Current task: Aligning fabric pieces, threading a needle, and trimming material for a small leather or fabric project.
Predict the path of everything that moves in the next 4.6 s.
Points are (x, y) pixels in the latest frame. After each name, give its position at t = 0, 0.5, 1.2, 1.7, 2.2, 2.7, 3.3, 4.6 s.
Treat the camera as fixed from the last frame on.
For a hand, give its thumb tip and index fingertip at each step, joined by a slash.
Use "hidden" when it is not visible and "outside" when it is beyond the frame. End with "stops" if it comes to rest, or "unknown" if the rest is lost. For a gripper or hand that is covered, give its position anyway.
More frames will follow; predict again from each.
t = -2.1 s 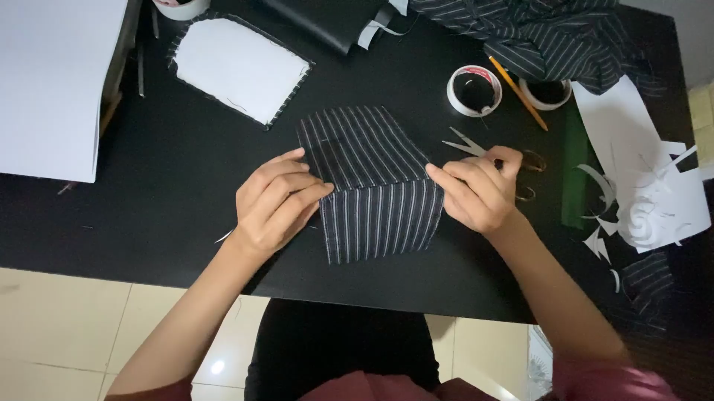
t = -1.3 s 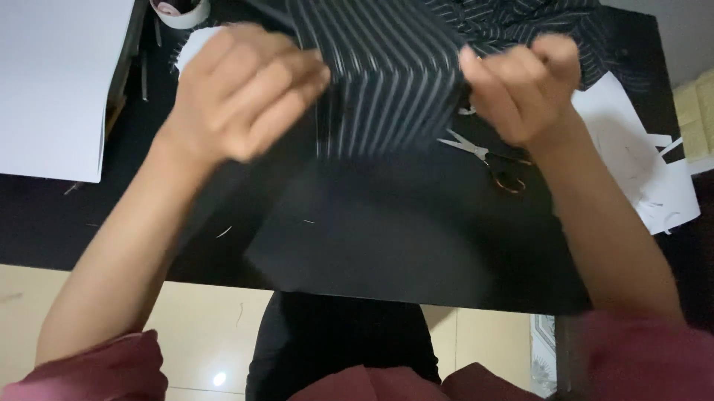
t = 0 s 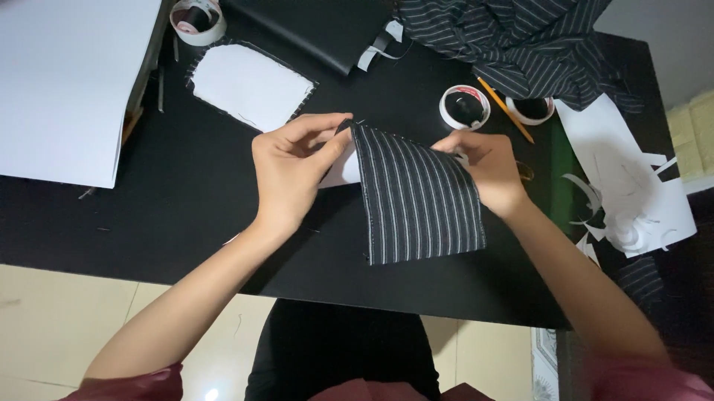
striped fabric piece with white backing: (413, 184) (371, 158) (336, 156) (331, 155) (336, 158) stops
left hand: (350, 135)/(344, 117) (335, 141)/(329, 133) (300, 143)/(293, 123) (297, 141)/(289, 121) (400, 110)/(421, 96) (462, 116)/(477, 117) (543, 78)/(564, 66) (419, 115)/(429, 125)
right hand: (429, 163)/(429, 148) (414, 153)/(428, 159) (483, 124)/(479, 129) (472, 128)/(480, 134) (465, 137)/(469, 138) (479, 142)/(477, 138) (596, 95)/(587, 91) (433, 151)/(436, 159)

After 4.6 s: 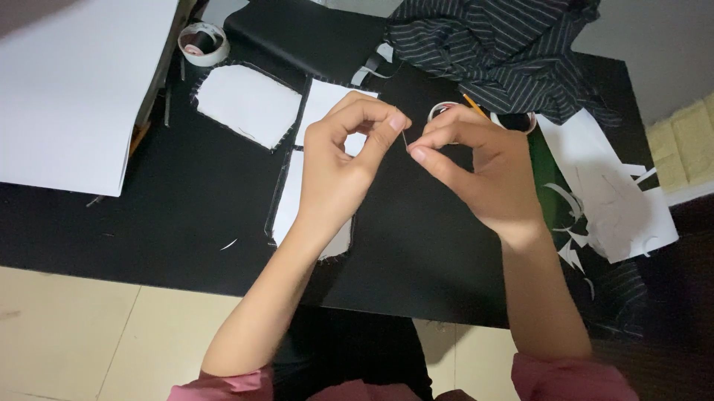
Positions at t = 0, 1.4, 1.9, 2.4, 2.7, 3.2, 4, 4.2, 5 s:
sewing needle: (404, 137) hidden hidden hidden hidden (326, 138) hidden hidden hidden
left hand: (400, 117)/(409, 126) (335, 140)/(339, 147) (352, 160)/(350, 152) (340, 144)/(343, 180) (335, 154)/(342, 169) (320, 144)/(329, 153) (351, 138)/(358, 150) (387, 64)/(397, 68) outside/(400, 5)
right hand: (415, 150)/(418, 157) outside unknown

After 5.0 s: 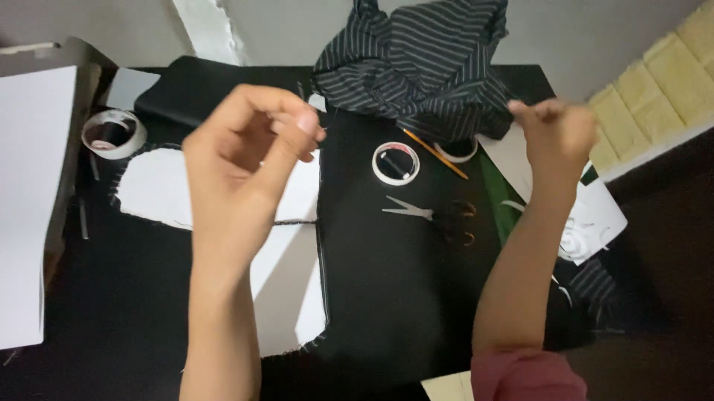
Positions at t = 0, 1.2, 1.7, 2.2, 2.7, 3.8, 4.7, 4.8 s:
sewing needle: hidden (330, 105) (310, 95) (315, 100) (320, 99) (367, 124) (388, 128) (390, 129)
left hand: (311, 116)/(313, 122) (334, 121)/(336, 127) (315, 114)/(317, 119) (319, 116)/(319, 117) (323, 117)/(326, 118) (363, 138)/(371, 107) (384, 154)/(389, 143) (386, 155)/(392, 138)
right hand: (517, 109)/(520, 122) (474, 81)/(472, 80) (538, 90)/(528, 106) (404, 144)/(402, 142) (393, 153)/(403, 165) (407, 118)/(439, 54) (418, 132)/(482, 78) (417, 133)/(481, 79)

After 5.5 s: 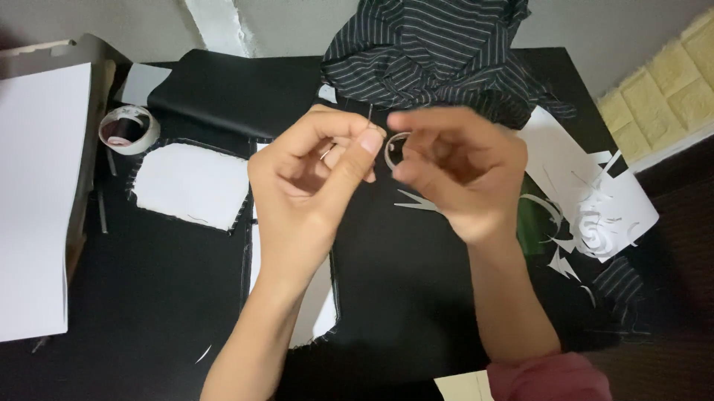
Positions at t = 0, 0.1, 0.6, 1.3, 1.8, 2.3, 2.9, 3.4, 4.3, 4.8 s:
sewing needle: (370, 115) (370, 114) (358, 115) (415, 143) (420, 148) (421, 149) (422, 151) (422, 151) (431, 155) (434, 154)
left hand: (377, 135)/(381, 142) (378, 134)/(381, 141) (359, 134)/(361, 102) (415, 161)/(414, 148) (418, 161)/(418, 153) (417, 159)/(419, 155) (419, 161)/(420, 156) (420, 160)/(422, 156) (422, 162)/(425, 156) (420, 160)/(428, 160)
right hand: (395, 160)/(400, 121) (391, 155)/(397, 139) (413, 144)/(418, 141) (434, 145)/(446, 141) (431, 147)/(438, 155) (429, 148)/(438, 153) (435, 145)/(440, 156) (434, 147)/(437, 158) (447, 145)/(441, 158) (445, 148)/(442, 157)

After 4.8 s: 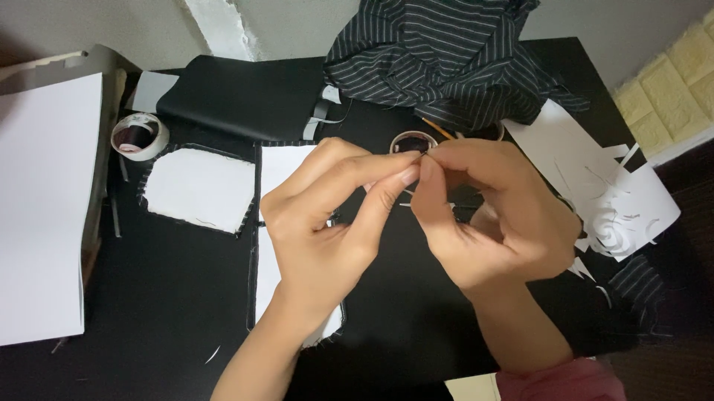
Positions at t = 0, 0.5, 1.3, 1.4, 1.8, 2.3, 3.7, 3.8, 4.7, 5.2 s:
sewing needle: (422, 156) (403, 152) (379, 146) (365, 145) (402, 183) (442, 226) hidden hidden (377, 130) (382, 142)
scissors with black and amber handles: (450, 206) (450, 206) (455, 211) (462, 213) (559, 236) (481, 254) (500, 203) (500, 203) (500, 203) hidden
left hand: (408, 163)/(416, 163) (407, 173)/(411, 166) (375, 158)/(374, 156) (366, 159)/(365, 154) (382, 182)/(381, 183) (427, 232)/(439, 232) (364, 151)/(365, 148) (367, 154)/(368, 150) (380, 155)/(381, 135) (386, 160)/(383, 149)
right hand: (436, 149)/(432, 158) (439, 127)/(427, 122) (479, 234)/(482, 205) (481, 241)/(484, 220) (559, 274)/(504, 277) (461, 297)/(501, 306) (364, 132)/(338, 125) (366, 136)/(342, 127) (389, 143)/(395, 146) (390, 150)/(396, 159)

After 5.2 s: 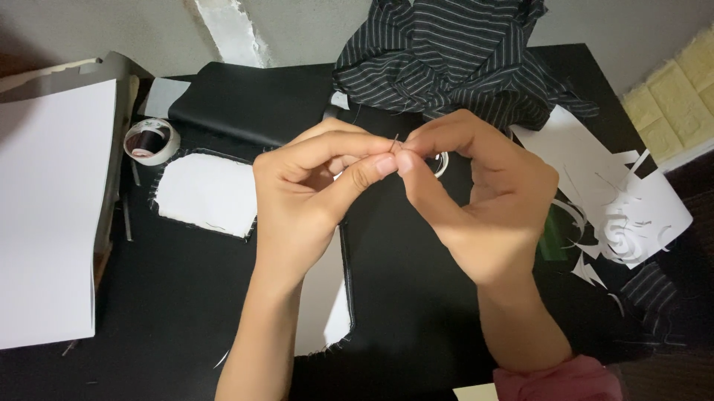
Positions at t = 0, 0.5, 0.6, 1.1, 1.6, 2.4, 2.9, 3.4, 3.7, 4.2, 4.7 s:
sewing needle: (394, 143) (395, 145) (396, 146) (400, 146) (402, 146) (391, 142) (403, 157) (408, 163) stops
left hand: (398, 161)/(395, 150) (401, 163)/(397, 155) (400, 164)/(397, 154) (402, 160)/(400, 155) (400, 158)/(400, 154) (394, 158)/(392, 149) (406, 165)/(405, 156) stops
right hand: (402, 151)/(408, 159) (402, 152)/(409, 162) (402, 153)/(409, 162) (405, 151)/(408, 159) (411, 147)/(415, 156) (408, 155)/(411, 164) (412, 153)/(422, 167) (413, 158)/(424, 167) stops

